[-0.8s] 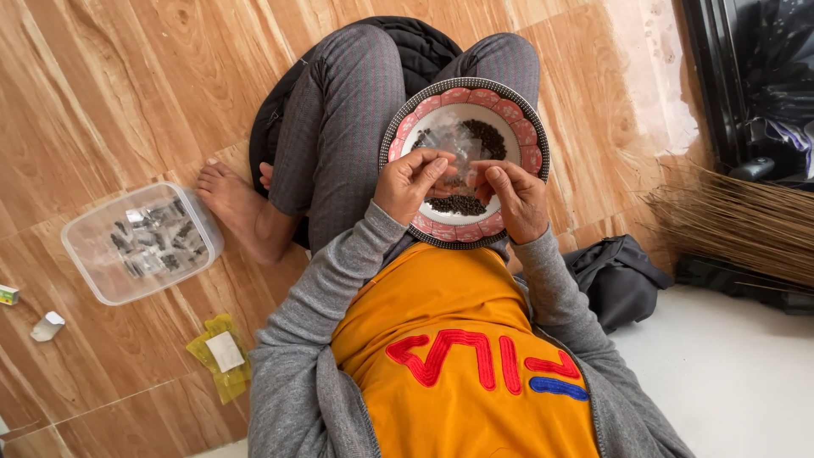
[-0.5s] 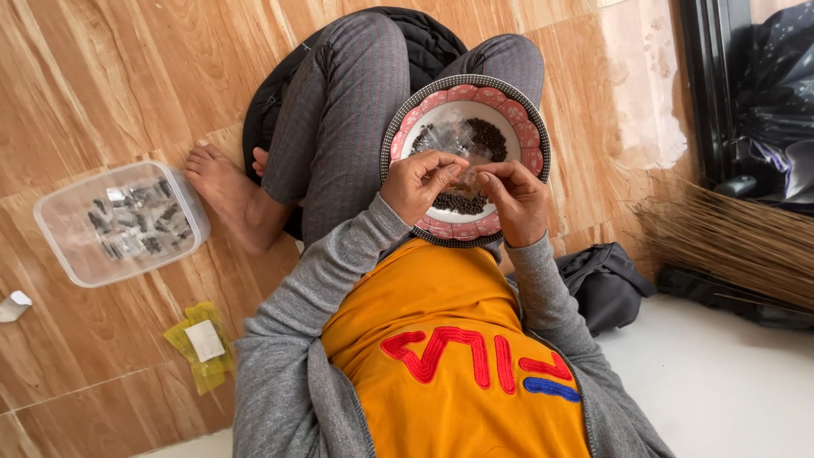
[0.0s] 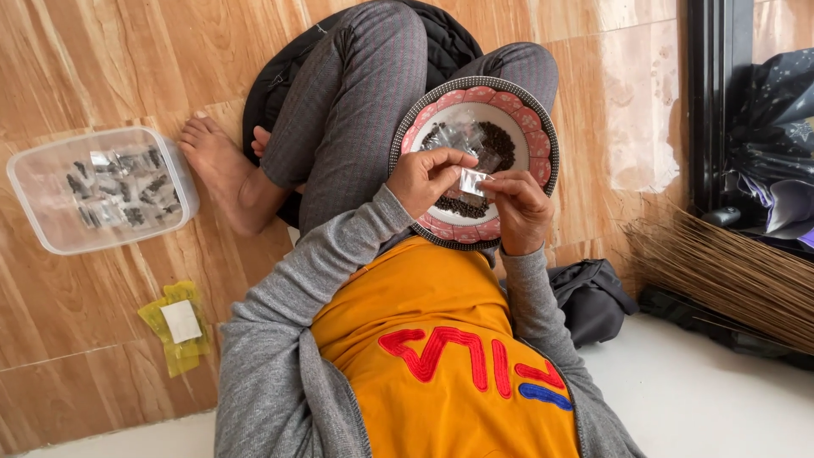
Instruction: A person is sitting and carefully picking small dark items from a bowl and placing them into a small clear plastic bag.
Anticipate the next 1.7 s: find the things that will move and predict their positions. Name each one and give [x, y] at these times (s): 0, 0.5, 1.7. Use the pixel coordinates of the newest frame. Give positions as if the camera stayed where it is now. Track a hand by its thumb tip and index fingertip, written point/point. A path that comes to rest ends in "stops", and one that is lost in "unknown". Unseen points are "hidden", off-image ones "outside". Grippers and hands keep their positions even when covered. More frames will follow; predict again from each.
small clear plastic bag: [473, 182] [477, 179] [488, 195]
left hand: [461, 170]/[474, 164] [468, 175]/[471, 156] [473, 186]/[479, 196]
right hand: [488, 181]/[486, 181] [508, 178]/[498, 163] [498, 199]/[493, 202]

